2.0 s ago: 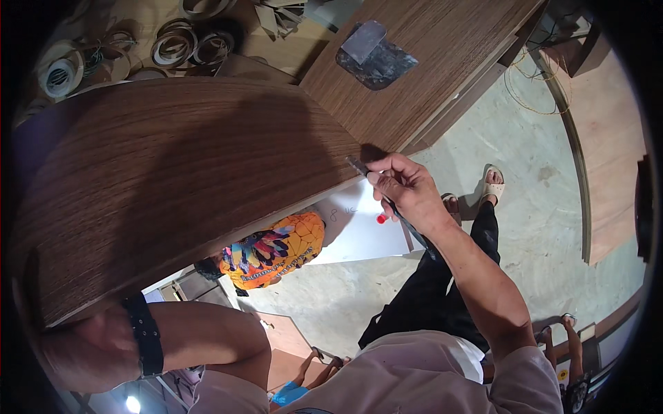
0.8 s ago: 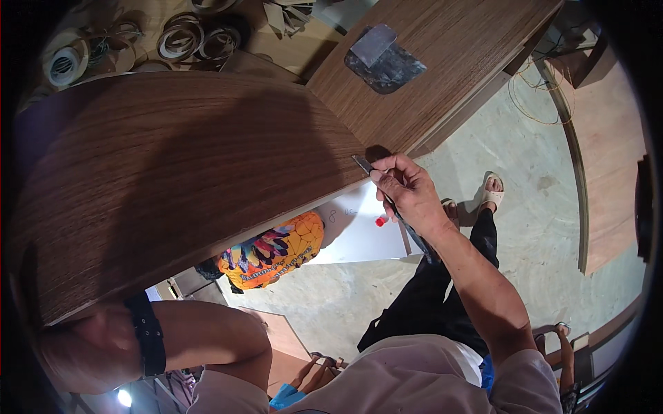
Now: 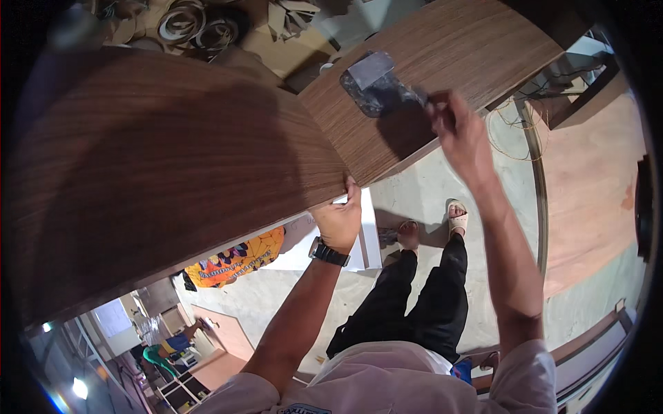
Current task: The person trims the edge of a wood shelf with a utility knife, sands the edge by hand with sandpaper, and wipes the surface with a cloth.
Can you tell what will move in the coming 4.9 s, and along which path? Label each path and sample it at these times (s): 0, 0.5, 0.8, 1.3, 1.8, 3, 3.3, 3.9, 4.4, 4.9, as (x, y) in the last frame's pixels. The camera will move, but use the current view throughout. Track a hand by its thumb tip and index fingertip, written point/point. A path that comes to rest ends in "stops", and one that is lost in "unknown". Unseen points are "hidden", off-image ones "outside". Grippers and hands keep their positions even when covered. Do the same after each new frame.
black and red utility knife: (430, 110) (469, 65) stops
small gray sandpaper piece: (370, 69) (370, 69) (381, 70) (383, 198) (365, 198) (364, 197) (366, 197) (367, 198) (367, 196) (364, 192)
left hand: (354, 181)/(340, 173) (156, 259)/(130, 222) (131, 234)/(109, 204) (94, 239)/(92, 198) (91, 241)/(100, 200) (89, 244)/(99, 204) (90, 245)/(97, 209) (87, 239)/(99, 200) (90, 243)/(102, 205) (79, 243)/(86, 207)
right hand: (434, 108)/(437, 104) (396, 63)/(371, 45) (390, 64)/(371, 49) (370, 189)/(366, 185) (357, 186)/(359, 187) (358, 187)/(357, 186) (357, 187)/(356, 187) (359, 187)/(357, 186) (360, 187)/(360, 188) (374, 202)/(367, 190)

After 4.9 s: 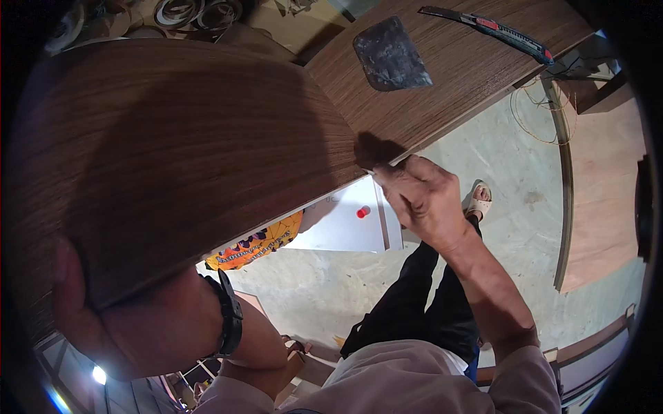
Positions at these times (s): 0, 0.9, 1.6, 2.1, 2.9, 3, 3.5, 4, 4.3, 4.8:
small gray sandpaper piece: (379, 174) (376, 179) (375, 179) (374, 179) (386, 189) (390, 185) (388, 191) (386, 186) (379, 188) (349, 200)
left hand: (56, 260)/(58, 224) (58, 268)/(62, 219) (67, 281)/(61, 235) (75, 268)/(68, 230) (58, 266)/(59, 225) (58, 266)/(61, 224) (58, 264)/(61, 224) (60, 264)/(61, 215) (68, 249)/(47, 206) (142, 197)/(119, 209)
right hand: (390, 186)/(382, 172) (385, 188)/(368, 171) (386, 192)/(371, 175) (388, 190)/(374, 174) (373, 173)/(369, 168) (376, 174)/(372, 169) (375, 173)/(371, 169) (370, 171)/(366, 169) (361, 172)/(360, 167) (333, 182)/(329, 177)

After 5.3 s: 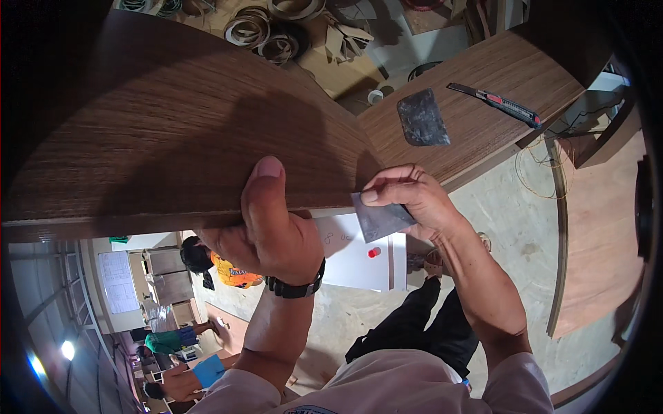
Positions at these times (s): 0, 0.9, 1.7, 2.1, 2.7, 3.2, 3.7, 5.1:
small gray sandpaper piece: (381, 215) (362, 215) (317, 218) (196, 221) (214, 230) (255, 227) (482, 196) (518, 86)
left hand: (282, 161)/(278, 159) (291, 176)/(237, 160) (267, 202)/(265, 157) (271, 192)/(296, 151) (262, 195)/(294, 136) (168, 216)/(180, 118) (246, 151)/(113, 139) (349, 195)/(311, 191)
right hand: (371, 197)/(367, 194) (349, 187)/(343, 183) (315, 176)/(312, 175) (241, 156)/(244, 159) (249, 151)/(249, 152) (274, 150)/(274, 155) (486, 158)/(475, 159) (524, 77)/(520, 70)

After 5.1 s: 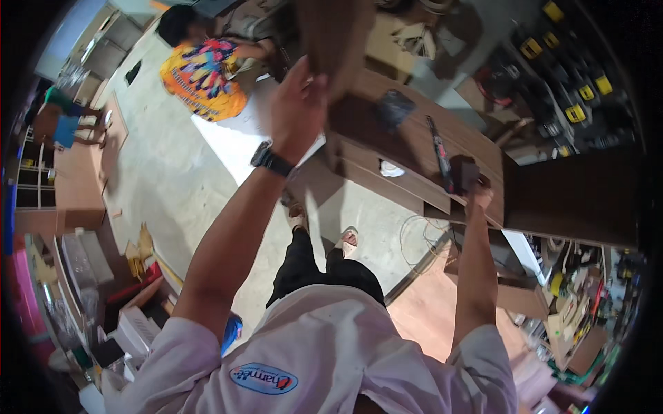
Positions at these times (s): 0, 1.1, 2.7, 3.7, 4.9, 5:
right hand: (479, 178)/(483, 174) (392, 143)/(402, 122) (379, 154)/(393, 133) (337, 238)/(341, 245) (398, 172)/(403, 164) (398, 171)/(399, 162)

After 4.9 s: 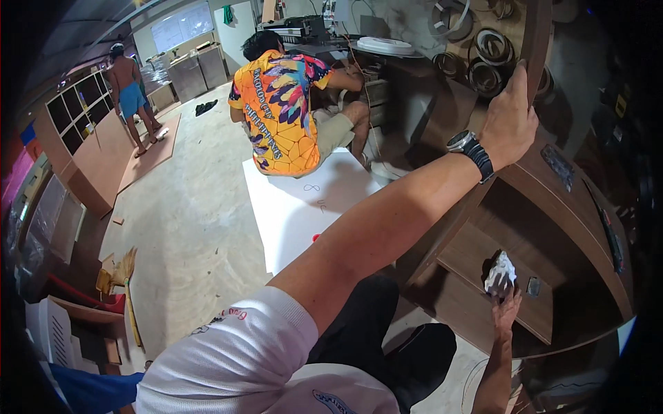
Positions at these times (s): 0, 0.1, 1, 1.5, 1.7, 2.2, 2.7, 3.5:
crumpled white cloth: (499, 272) (501, 270) (471, 294) (463, 317) (466, 306) (506, 283) (497, 288) (483, 299)
left hand: (529, 108)/(515, 61) (532, 104)/(518, 59) (543, 27)/(527, 11) (473, 193)/(476, 158) (500, 164)/(496, 118) (524, 112)/(527, 76) (500, 151)/(505, 101) (498, 142)/(499, 118)
right hand: (497, 295)/(505, 282) (496, 294)/(500, 281) (479, 291)/(475, 280) (463, 312)/(463, 297) (469, 306)/(464, 290) (489, 282)/(493, 268) (477, 276)/(483, 271) (461, 289)/(470, 283)

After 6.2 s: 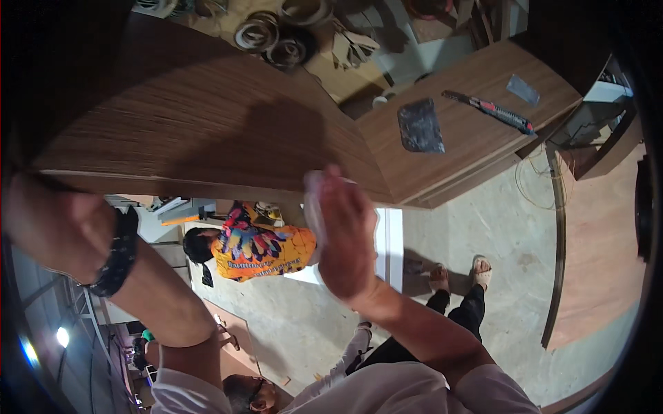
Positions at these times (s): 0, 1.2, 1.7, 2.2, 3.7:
crumpled white cloth: (316, 209) (241, 191) (98, 158) (106, 150) (115, 171)
right hand: (324, 225)/(320, 178) (271, 196)/(196, 151) (144, 165)/(65, 120) (76, 126)/(85, 118) (130, 173)/(76, 121)

